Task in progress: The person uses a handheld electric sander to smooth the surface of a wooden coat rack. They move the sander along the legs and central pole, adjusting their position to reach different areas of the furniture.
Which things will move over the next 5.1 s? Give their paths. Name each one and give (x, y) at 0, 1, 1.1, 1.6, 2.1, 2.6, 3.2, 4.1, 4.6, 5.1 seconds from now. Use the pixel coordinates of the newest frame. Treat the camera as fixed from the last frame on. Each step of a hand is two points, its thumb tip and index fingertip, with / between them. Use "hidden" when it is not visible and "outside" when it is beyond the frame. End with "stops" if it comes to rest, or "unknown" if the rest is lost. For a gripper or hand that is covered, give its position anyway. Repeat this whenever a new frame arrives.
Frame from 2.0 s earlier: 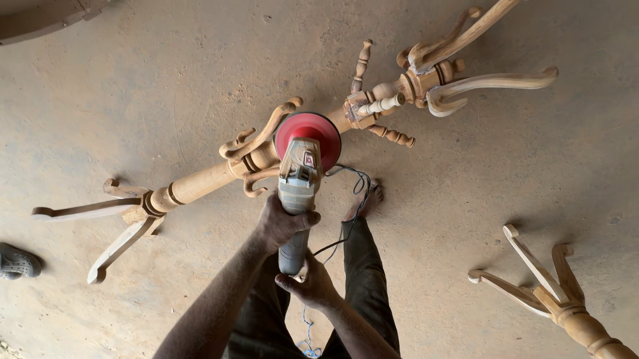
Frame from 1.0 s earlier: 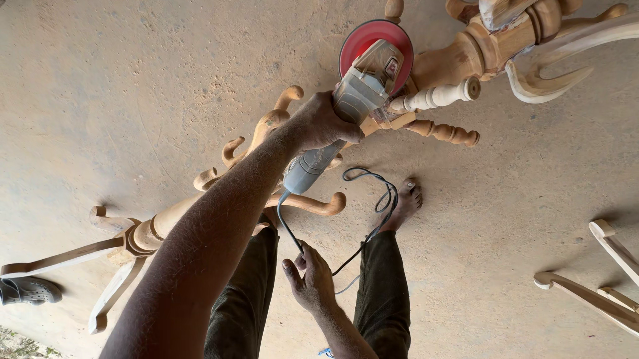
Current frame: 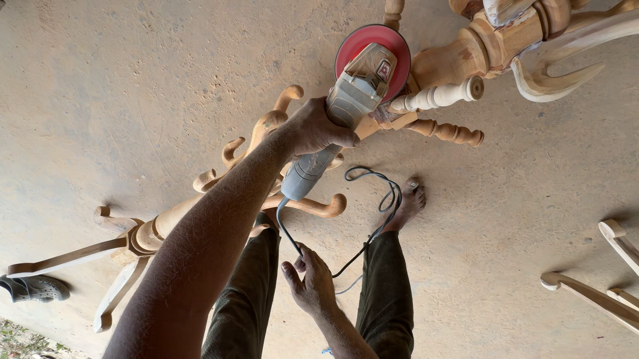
gray electric sander with red disc: (349, 103) (334, 104) (338, 105) (343, 103) (338, 107) (338, 111) (329, 112) (274, 263) outside outside
left hand: (355, 145)/(349, 115) (345, 147)/(340, 114) (347, 148)/(341, 118) (350, 146)/(344, 117) (347, 151)/(342, 123) (346, 153)/(338, 129) (340, 153)/(333, 126) (298, 327)/(295, 290) outside outside
right hand: (278, 258)/(296, 237) (277, 257)/(293, 235) (277, 258)/(294, 236) (277, 258)/(294, 235) (277, 259)/(294, 238) (276, 258)/(293, 235) (277, 257)/(291, 235) outside/(271, 287) outside outside

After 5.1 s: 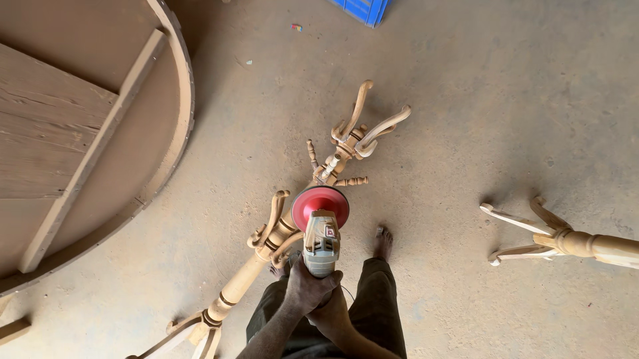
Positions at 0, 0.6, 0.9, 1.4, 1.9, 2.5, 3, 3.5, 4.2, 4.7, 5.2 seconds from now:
gray electric sander with red disc: (321, 246) (358, 192) (354, 185) (356, 184) (356, 185) (356, 187) (355, 184) (357, 203) (316, 255) (280, 269) outside
left hand: (340, 274)/(326, 256) (371, 199)/(355, 194) (364, 195)/(349, 187) (365, 196)/(349, 190) (364, 198)/(349, 193) (364, 198)/(349, 193) (364, 195)/(348, 189) (369, 212)/(353, 206) (338, 288)/(322, 265) (241, 302)/(286, 275) outside/(241, 356)
right hand: (298, 304)/(313, 274) (335, 213)/(339, 204) (332, 206)/(336, 197) (336, 207)/(341, 199) (339, 211)/(342, 201) (338, 212)/(345, 204) (336, 209)/(341, 200) (336, 224)/(340, 215) (294, 311)/(309, 282) (283, 340)/(283, 290) outside

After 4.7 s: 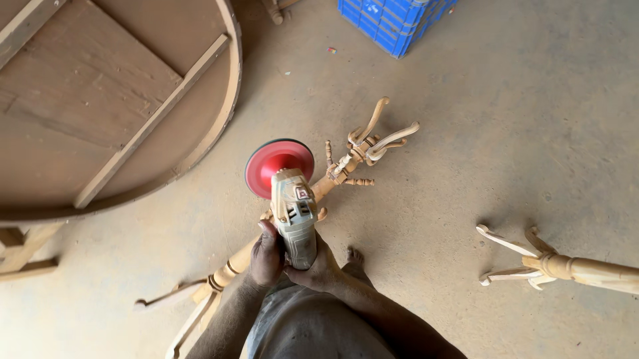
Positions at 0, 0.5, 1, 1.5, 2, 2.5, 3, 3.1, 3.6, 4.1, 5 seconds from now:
gray electric sander with red disc: (294, 210) (237, 282) outside (156, 350) outside (154, 306) (227, 288) (242, 292) (265, 337) outside outside
left hand: (262, 224)/(297, 216) (231, 310)/(250, 278) outside/(185, 356) (180, 357)/(172, 347) outside outside outside outside outside outside outside
right hand: (287, 268)/(293, 231) (284, 331)/(269, 293) outside outside outside (178, 358)/(177, 332) (230, 339)/(236, 306) (242, 344)/(249, 312) outside/(265, 354) outside outside

